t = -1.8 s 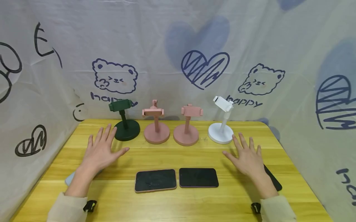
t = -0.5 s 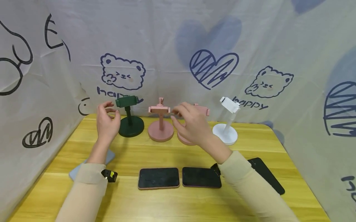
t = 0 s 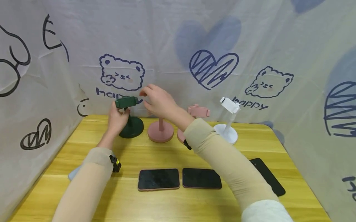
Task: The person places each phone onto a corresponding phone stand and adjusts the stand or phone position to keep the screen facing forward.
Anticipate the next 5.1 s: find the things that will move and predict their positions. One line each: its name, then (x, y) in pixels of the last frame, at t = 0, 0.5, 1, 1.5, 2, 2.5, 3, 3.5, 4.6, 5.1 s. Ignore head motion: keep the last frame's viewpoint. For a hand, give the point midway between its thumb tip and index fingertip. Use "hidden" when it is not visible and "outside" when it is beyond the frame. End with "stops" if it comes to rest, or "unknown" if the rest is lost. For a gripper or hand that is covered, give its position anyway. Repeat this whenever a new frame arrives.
light blue phone: (75, 173) (75, 173) (75, 173) (75, 173) (75, 173) (75, 173) (75, 173) (75, 173) (102, 165) (101, 165)
left hand: (127, 105) (130, 106) (128, 108) (128, 110) (128, 109) (129, 109) (128, 112) (116, 123) (104, 158) (105, 158)
right hand: (143, 101) (136, 101) (134, 106) (133, 109) (129, 107) stops

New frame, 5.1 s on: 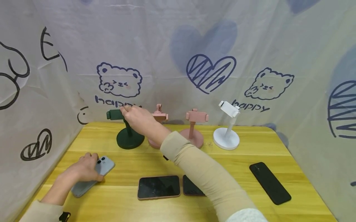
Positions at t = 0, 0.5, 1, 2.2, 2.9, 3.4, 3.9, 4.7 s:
light blue phone: (93, 176) (97, 168) (107, 149) (160, 135) (167, 134) (171, 130) (167, 128) (169, 130)
left hand: (105, 165) (106, 160) (110, 146) (159, 133) (169, 132) (170, 134) (172, 135) (164, 133)
right hand: (126, 113) (126, 114) (129, 117) (174, 132) (184, 130) (190, 128) (190, 127) (185, 126)

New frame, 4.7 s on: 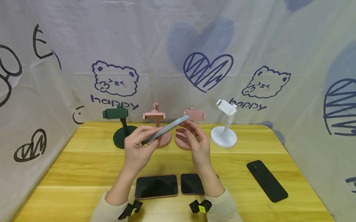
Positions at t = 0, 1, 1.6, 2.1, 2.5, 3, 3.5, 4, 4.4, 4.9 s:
light blue phone: (166, 129) (173, 127) (171, 124) (155, 104) (138, 88) (120, 87) (117, 90) (120, 92) stops
left hand: (161, 132) (160, 131) (157, 128) (110, 110) (102, 108) (107, 111) stops
right hand: (183, 125) (181, 128) (176, 126) (162, 106) (145, 91) (128, 87) (126, 90) (127, 93) stops

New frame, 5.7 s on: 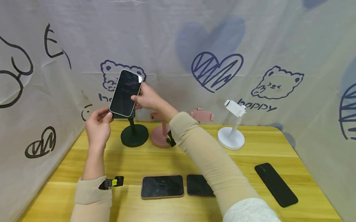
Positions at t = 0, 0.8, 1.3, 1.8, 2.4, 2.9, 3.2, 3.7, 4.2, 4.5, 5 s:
light blue phone: (126, 93) (123, 96) (122, 95) (122, 96) (123, 97) (121, 98) (121, 99) (121, 100) (121, 102) stops
right hand: (132, 94) (131, 97) (131, 84) (131, 77) (131, 77) (130, 78) (130, 79) (130, 80) (130, 81) stops

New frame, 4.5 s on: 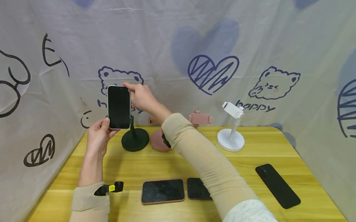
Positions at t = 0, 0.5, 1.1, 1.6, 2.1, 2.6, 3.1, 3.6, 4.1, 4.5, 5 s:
dark green phone stand: (132, 129) (131, 129) (131, 129) (131, 130) (131, 129) (130, 129) (130, 130) (130, 131) (126, 142) stops
light blue phone: (119, 107) (119, 109) (119, 113) stops
left hand: (112, 118) (112, 117) (113, 117) (113, 117) (113, 117) (113, 117) (113, 117) (111, 116) (109, 113) (147, 120) (152, 118)
right hand: (127, 87) (127, 89) (128, 93) (126, 95) (127, 94) (138, 97) (161, 111) (164, 118) stops

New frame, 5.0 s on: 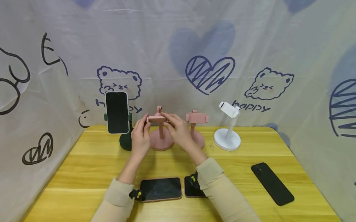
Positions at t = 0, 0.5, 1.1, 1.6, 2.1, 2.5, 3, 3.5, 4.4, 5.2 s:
black phone in pink case: (160, 189) (160, 189) (160, 189) (160, 189) (160, 189) (160, 189) (160, 189) (160, 190) (162, 188) (173, 150)
right hand: (163, 117) (163, 118) (164, 117) (164, 111) (164, 110) (166, 123) (159, 153) (155, 183) (161, 184) (173, 148)

